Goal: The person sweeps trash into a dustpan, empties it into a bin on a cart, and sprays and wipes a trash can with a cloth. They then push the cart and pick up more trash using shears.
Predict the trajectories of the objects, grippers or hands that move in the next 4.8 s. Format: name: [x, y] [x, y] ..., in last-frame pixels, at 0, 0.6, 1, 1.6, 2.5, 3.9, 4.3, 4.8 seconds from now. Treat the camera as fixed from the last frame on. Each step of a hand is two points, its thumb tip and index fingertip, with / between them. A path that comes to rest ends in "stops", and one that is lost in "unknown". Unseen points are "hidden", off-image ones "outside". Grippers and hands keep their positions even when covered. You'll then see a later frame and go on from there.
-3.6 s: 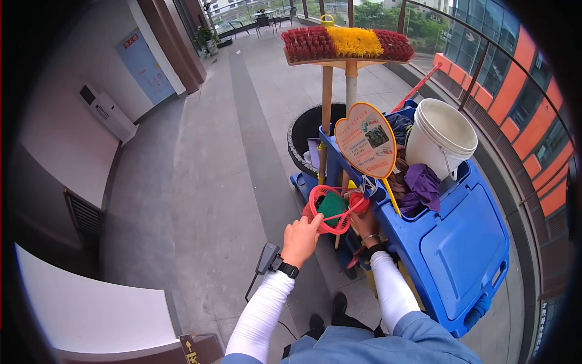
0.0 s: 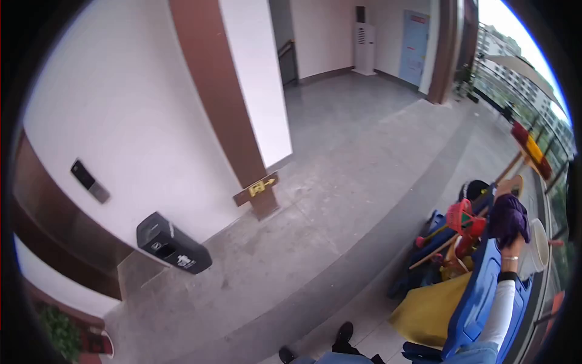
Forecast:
purple cloth: [507, 219] [227, 250] [151, 229] [139, 231] [153, 220] [162, 217] [153, 220] [175, 231]
left hand: outside outside outside [136, 256]/[134, 249] [136, 254]/[137, 244] [139, 256]/[139, 245] [139, 257]/[140, 246] [147, 242]/[145, 242]
right hand: [507, 225]/[501, 219] [216, 244]/[213, 240] [141, 228]/[142, 223] [132, 234]/[130, 226] [142, 224]/[138, 218] [148, 215]/[149, 210] [140, 217]/[144, 210] [161, 222]/[161, 223]

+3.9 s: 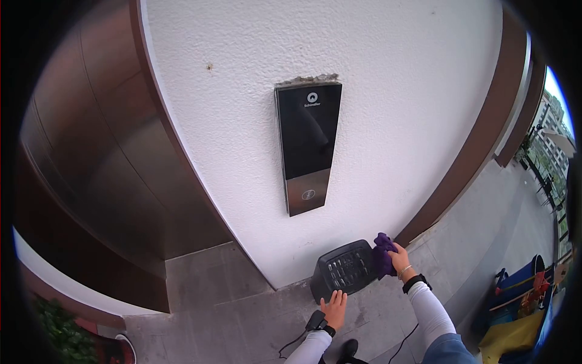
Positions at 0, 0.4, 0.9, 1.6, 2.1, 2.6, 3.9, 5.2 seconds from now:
purple cloth: [384, 254] [377, 258] [380, 265] [394, 249] [381, 261] [340, 258] [342, 269] [339, 274]
dark slotted trash can lid: [348, 268] [348, 268] [347, 267] [353, 256] [294, 289] [299, 291] [326, 309] [328, 309]
left hand: [339, 310]/[345, 293] [338, 311]/[345, 294] [338, 284]/[328, 282] [339, 278]/[332, 276] [284, 304]/[282, 291] [327, 297]/[338, 284] [335, 305]/[342, 288] [337, 306]/[341, 288]
right hand: [387, 254]/[385, 245] [382, 257]/[381, 245] [382, 261]/[377, 261] [401, 248]/[396, 246] [385, 262]/[380, 254] [348, 275]/[339, 262] [348, 280]/[339, 279] [342, 268]/[336, 265]

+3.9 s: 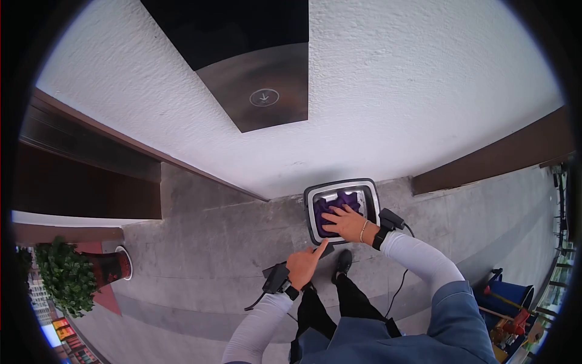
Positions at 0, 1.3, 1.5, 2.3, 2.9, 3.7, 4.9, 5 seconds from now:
purple cloth: [336, 210] [331, 213] [338, 209] [332, 208] [336, 208] [332, 209] [352, 218] [344, 218]
dark slotted trash can lid: [296, 263] [300, 263] [301, 264] [299, 262] [300, 268] [304, 265] stops
right hand: [339, 227]/[328, 223] [337, 207]/[331, 198] [352, 205]/[352, 187] [330, 216]/[319, 200] [341, 229]/[341, 230] [336, 225]/[324, 227] [348, 214]/[354, 199] [341, 213]/[346, 200]

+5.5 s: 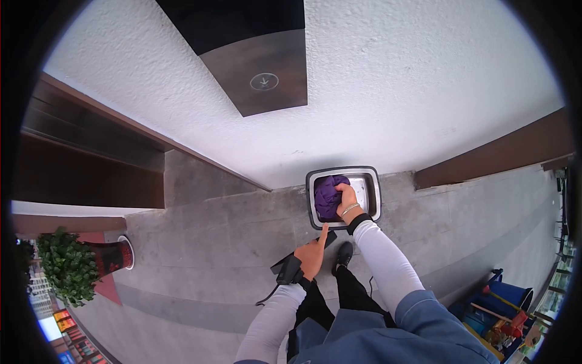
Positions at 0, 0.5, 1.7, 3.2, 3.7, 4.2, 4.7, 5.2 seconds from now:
purple cloth: [328, 196] [342, 196] [330, 193] [331, 196] [328, 195] [351, 197] [429, 218] [440, 256]
dark slotted trash can lid: [302, 253] [302, 254] [306, 253] [308, 250] [309, 250] [306, 253] [287, 263] [294, 250]
left hand: [316, 248]/[324, 225] [316, 247]/[323, 225] [320, 249]/[325, 224] [318, 247]/[324, 223] [319, 248]/[324, 223] [320, 246]/[324, 223] [293, 262]/[301, 241] [257, 260]/[254, 249]
right hand: [336, 187]/[331, 184] [360, 203]/[353, 182] [329, 202]/[324, 199] [323, 220]/[319, 190] [327, 207]/[324, 189] [351, 197]/[356, 181] [435, 211]/[435, 205] [448, 250]/[446, 246]

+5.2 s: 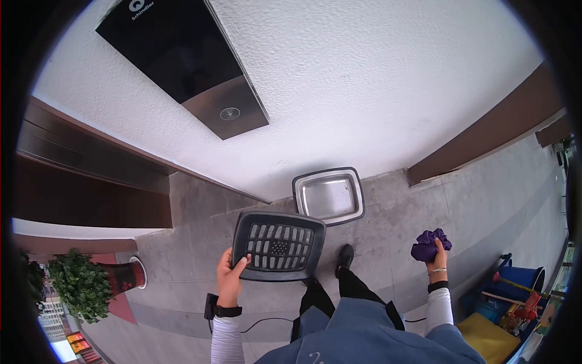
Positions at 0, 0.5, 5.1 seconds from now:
purple cloth: [429, 245] [427, 250] [527, 343]
dark slotted trash can lid: [278, 247] [338, 191] hidden
left hand: [247, 257]/[244, 248] [311, 205]/[309, 204] unknown

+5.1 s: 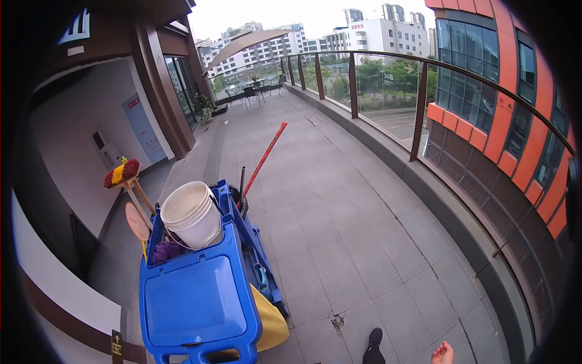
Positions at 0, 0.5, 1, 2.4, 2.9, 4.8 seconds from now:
blue janitor cart: [207, 273] [207, 273] [207, 273] [207, 273] [207, 273] [197, 294]

